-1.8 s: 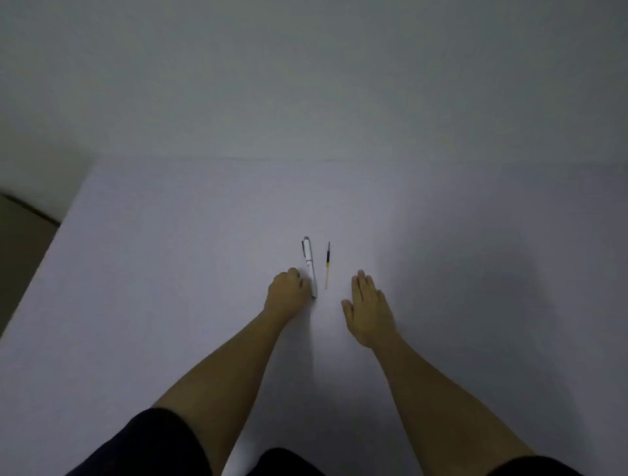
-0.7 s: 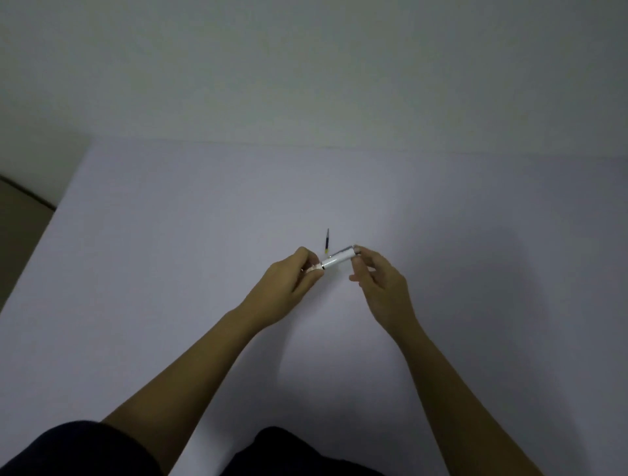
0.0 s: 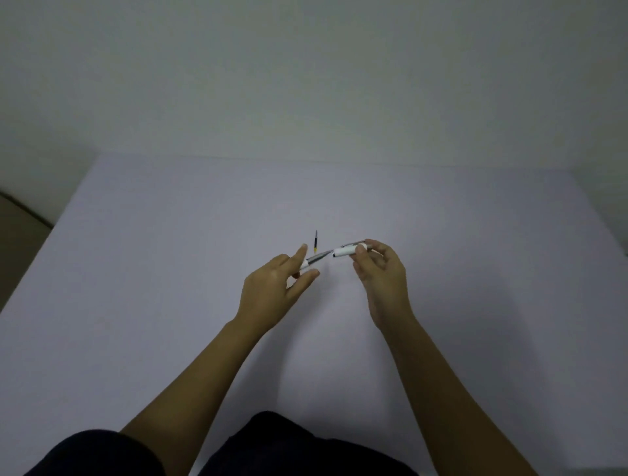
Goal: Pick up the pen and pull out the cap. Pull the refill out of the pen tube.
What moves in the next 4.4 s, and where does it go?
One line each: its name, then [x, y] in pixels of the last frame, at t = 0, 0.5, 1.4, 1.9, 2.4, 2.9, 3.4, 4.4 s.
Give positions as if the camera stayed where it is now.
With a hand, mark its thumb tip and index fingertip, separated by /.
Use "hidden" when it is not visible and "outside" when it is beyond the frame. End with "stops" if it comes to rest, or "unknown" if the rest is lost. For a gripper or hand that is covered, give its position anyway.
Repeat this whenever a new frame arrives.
white pen barrel: [293, 275] [291, 261] [304, 259] [305, 256] [309, 262] [311, 266] [305, 262] [301, 257]
white pen cap with clip: [348, 250] [351, 278] stops
silver pen tip section: [319, 256] [309, 244] [329, 252] [333, 249] [338, 257] [347, 256] [335, 255] [329, 250]
left hand: [313, 270]/[307, 246] [300, 252]/[297, 238] [309, 259]/[314, 251] [309, 258]/[308, 260] [313, 265]/[313, 264] [317, 266]/[318, 265] [311, 262]/[313, 265] [304, 260]/[308, 255]
right hand: [357, 248]/[361, 243] [353, 271]/[356, 267] [329, 235]/[323, 245] [330, 246]/[328, 251] [333, 250]/[333, 259] [335, 252]/[334, 251] [331, 243]/[334, 257] [325, 246]/[331, 248]

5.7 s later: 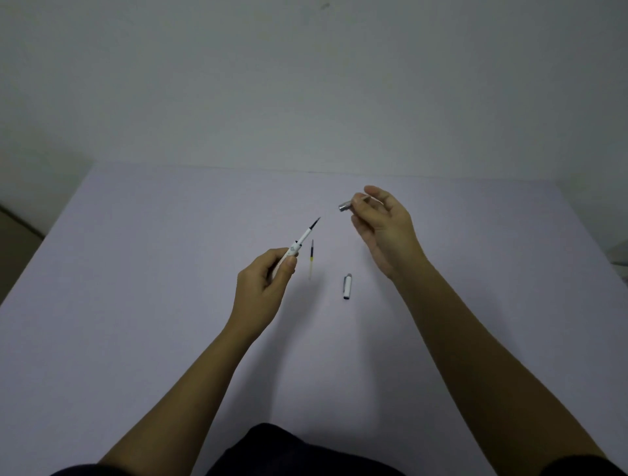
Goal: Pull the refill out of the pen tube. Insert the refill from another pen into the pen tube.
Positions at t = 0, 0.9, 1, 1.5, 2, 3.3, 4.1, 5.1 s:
white pen barrel: [286, 259] [285, 242] [287, 242] [280, 253] [269, 243] [257, 241] [286, 243] [295, 240]
silver pen tip section: [347, 205] [356, 274] stops
white refill with black tip: [306, 234] [301, 214] [304, 214] [300, 218] [325, 238] hidden [323, 250] [323, 250]
clear refill with dark ink and yellow band: [311, 259] [311, 259] [311, 259] [311, 259] [311, 259] [294, 229] [329, 197] [320, 219]
left hand: [291, 253]/[301, 253] [283, 243]/[296, 235] [286, 244]/[299, 236] [277, 255]/[288, 247] [268, 246]/[277, 239] [255, 243]/[259, 229] [278, 251]/[283, 241] [287, 248]/[291, 242]
right hand: [353, 206]/[359, 197] [359, 259]/[364, 256] [358, 246]/[359, 242] [312, 199]/[307, 192] [327, 218]/[332, 216] [300, 233]/[305, 225] [336, 199]/[336, 192] [325, 208]/[317, 215]

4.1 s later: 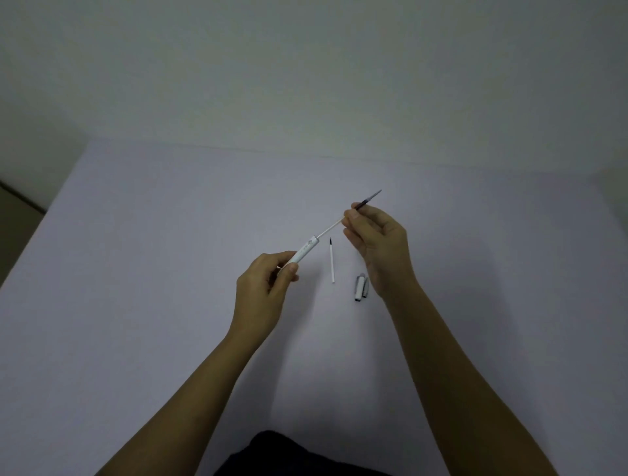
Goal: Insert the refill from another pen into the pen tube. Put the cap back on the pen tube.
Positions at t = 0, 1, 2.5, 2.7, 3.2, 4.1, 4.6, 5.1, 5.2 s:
white pen barrel: [299, 255] [309, 253] [308, 252] [312, 264] [313, 262] [313, 263] [316, 262] [314, 258] [314, 256]
silver pen tip section: [366, 288] [366, 288] [370, 268] [373, 240] [370, 230] [352, 247] stops
clear refill with dark ink and yellow band: [348, 214] [340, 235] [340, 230] [346, 247] [349, 245] hidden hidden hidden hidden
left hand: [291, 263]/[297, 252] [301, 260]/[305, 254] [299, 262]/[304, 257] [302, 271]/[307, 267] [302, 269]/[307, 265] [303, 267]/[309, 264] [301, 271]/[309, 263] [303, 262]/[307, 258] [303, 262]/[306, 255]
right hand: [350, 214]/[351, 206] [339, 222]/[332, 229] [372, 261]/[371, 258] [380, 240]/[380, 234] [379, 227]/[380, 220] [358, 249]/[355, 243] [356, 242]/[357, 245] [362, 248]/[359, 240] [363, 246]/[359, 239]

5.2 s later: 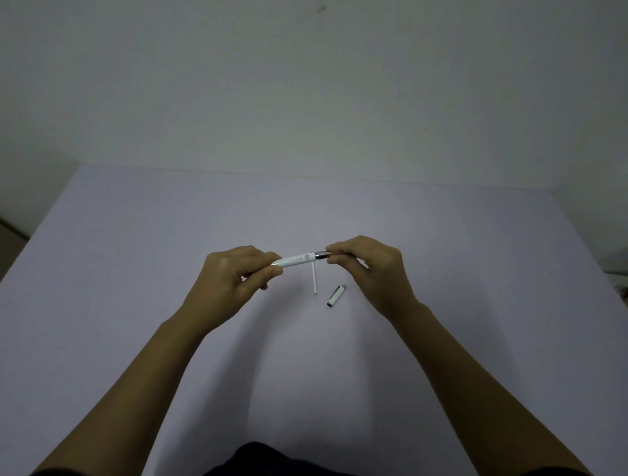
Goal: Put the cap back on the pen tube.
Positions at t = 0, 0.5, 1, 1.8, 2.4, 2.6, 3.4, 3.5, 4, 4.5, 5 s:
white pen cap with clip: [337, 295] [337, 295] [337, 295] [337, 295] [337, 295] [337, 295] [337, 295] [337, 295] [337, 295] [337, 295] [338, 281]
silver pen tip section: [326, 254] [325, 254] [326, 248] [325, 241] [326, 241] [327, 242] [337, 244] [335, 247] [329, 255] [321, 237] [318, 245]
right hand: [333, 251]/[330, 245] [328, 247]/[323, 247] [323, 248]/[324, 241] [331, 232]/[331, 241] [329, 235]/[327, 223] [330, 234]/[331, 242] [330, 246]/[336, 243] [331, 246]/[336, 246] [331, 242]/[343, 261] [354, 266]/[360, 271] [346, 271]/[348, 272]

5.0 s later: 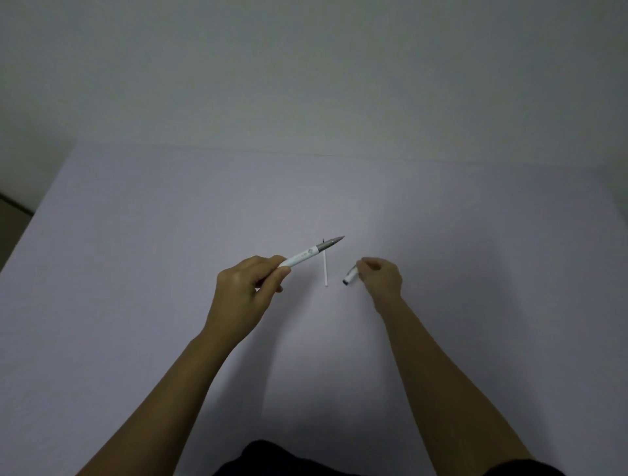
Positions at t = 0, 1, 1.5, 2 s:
white pen cap with clip: [351, 275] [334, 240] [307, 227] [302, 238]
left hand: [283, 267]/[287, 261] [287, 270]/[289, 270] [297, 262]/[288, 283] [304, 273]/[296, 274]
right hand: [361, 263]/[363, 263] [350, 217]/[347, 214] [345, 244]/[349, 236] [339, 286]/[349, 264]

